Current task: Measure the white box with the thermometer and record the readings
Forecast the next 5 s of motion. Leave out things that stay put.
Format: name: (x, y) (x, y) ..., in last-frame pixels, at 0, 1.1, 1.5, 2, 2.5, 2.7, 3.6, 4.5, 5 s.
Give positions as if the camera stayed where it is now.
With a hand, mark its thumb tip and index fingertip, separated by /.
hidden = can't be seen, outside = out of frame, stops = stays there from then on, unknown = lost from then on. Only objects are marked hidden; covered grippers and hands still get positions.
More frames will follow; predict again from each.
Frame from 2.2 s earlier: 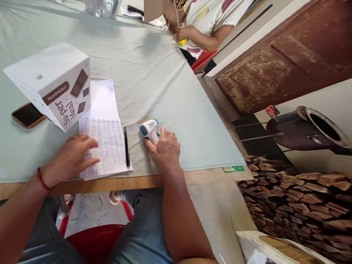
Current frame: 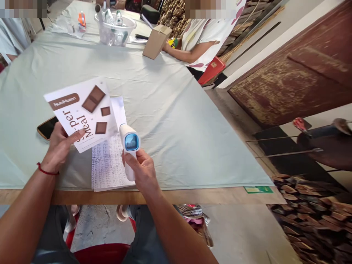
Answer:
white NutriMotion Super Meal box: (83, 114) (86, 109) (90, 110) stops
white and blue infrared thermometer: (130, 147) (162, 151) stops
black pen: (134, 150) (134, 150) (145, 157) (160, 185) (157, 185) stops
left hand: (88, 131)/(82, 124) (93, 140)/(65, 115) (105, 159)/(108, 152) (122, 190)/(127, 191) unknown
right hand: (125, 154)/(124, 154) (135, 155)/(138, 147) (146, 162)/(141, 149) (146, 178)/(144, 173) (135, 181)/(137, 185) stops

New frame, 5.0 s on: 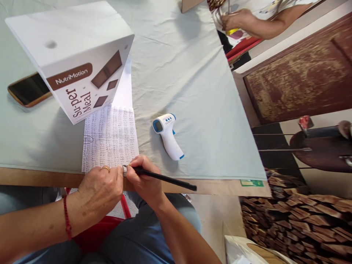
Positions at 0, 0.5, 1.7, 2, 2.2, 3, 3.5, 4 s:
white NutriMotion Super Meal box: (77, 59) (77, 59) (70, 71) (68, 73) (76, 80) (87, 88) (84, 87) hidden
white and blue infrared thermometer: (168, 135) (168, 135) (158, 121) (122, 130) (122, 129) (113, 133) (114, 132) (167, 124)
black pen: (161, 177) (162, 178) (140, 131) stops
right hand: (131, 166)/(132, 171) (131, 166)/(132, 171) (151, 127)/(152, 125) (119, 142)/(115, 144) (116, 142)/(111, 142) (109, 144)/(105, 141) (110, 143)/(104, 137) (158, 128)/(153, 125)

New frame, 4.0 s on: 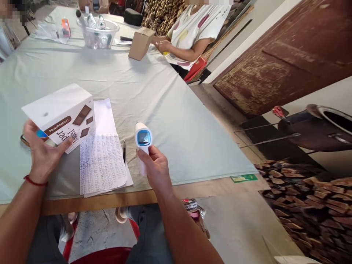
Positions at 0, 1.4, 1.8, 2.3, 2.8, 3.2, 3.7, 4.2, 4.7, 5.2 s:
white and blue infrared thermometer: (143, 144) (153, 150) stops
black pen: (124, 153) (165, 185) (158, 188) (153, 189) (152, 191) (153, 191) (154, 191) (155, 191) stops
right hand: (137, 149)/(137, 146) (151, 170)/(142, 165) (137, 181)/(130, 179) (130, 182)/(128, 187) (129, 184)/(128, 189) (130, 184)/(129, 188) (130, 184)/(130, 190) (131, 184)/(131, 189) (132, 184)/(131, 189) (133, 181)/(133, 186)

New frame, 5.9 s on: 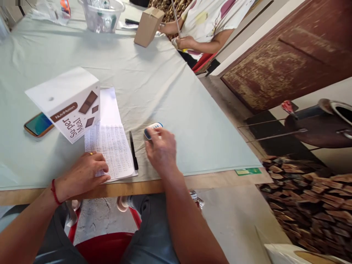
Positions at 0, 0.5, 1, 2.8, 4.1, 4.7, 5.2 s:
white NutriMotion Super Meal box: (69, 103) (68, 107) (85, 120) hidden (67, 99) stops
white and blue infrared thermometer: (153, 132) (140, 130) (115, 139) (140, 134) (162, 141) stops
black pen: (134, 151) (134, 151) (134, 151) (134, 151) (149, 149) (170, 170) (159, 174)
left hand: (109, 173)/(104, 176) (77, 133)/(54, 114) (77, 127)/(70, 123) unknown
right hand: (147, 141)/(146, 129) (135, 137)/(133, 138) (114, 148)/(110, 151) (133, 142)/(132, 140) (149, 154)/(144, 143) (143, 167)/(144, 169) (137, 169)/(138, 173)

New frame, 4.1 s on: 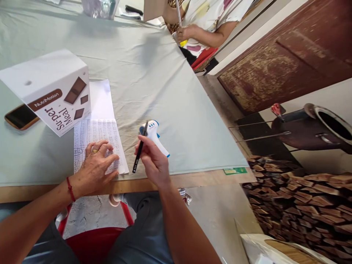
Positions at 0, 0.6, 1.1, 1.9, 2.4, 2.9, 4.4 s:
black pen: (140, 147) (161, 169) (150, 172) stops
right hand: (140, 152)/(136, 140) (134, 165)/(135, 167) (128, 167)/(128, 171) stops

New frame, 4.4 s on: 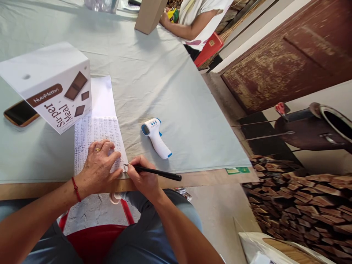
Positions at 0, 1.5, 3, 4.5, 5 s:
white NutriMotion Super Meal box: (52, 84) (52, 84) (85, 114) (51, 87) (54, 90)
white and blue infrared thermometer: (156, 136) (151, 129) (103, 129) (151, 125) (153, 137)
black pen: (153, 171) (124, 143) stops
left hand: (119, 165)/(119, 159) (93, 160)/(93, 156) (79, 135)/(69, 113) (61, 120)/(14, 80) (99, 151)/(103, 145)
right hand: (130, 165)/(131, 169) (146, 135)/(154, 128) (99, 140)/(98, 141) (141, 133)/(150, 126) (134, 138)/(127, 130)

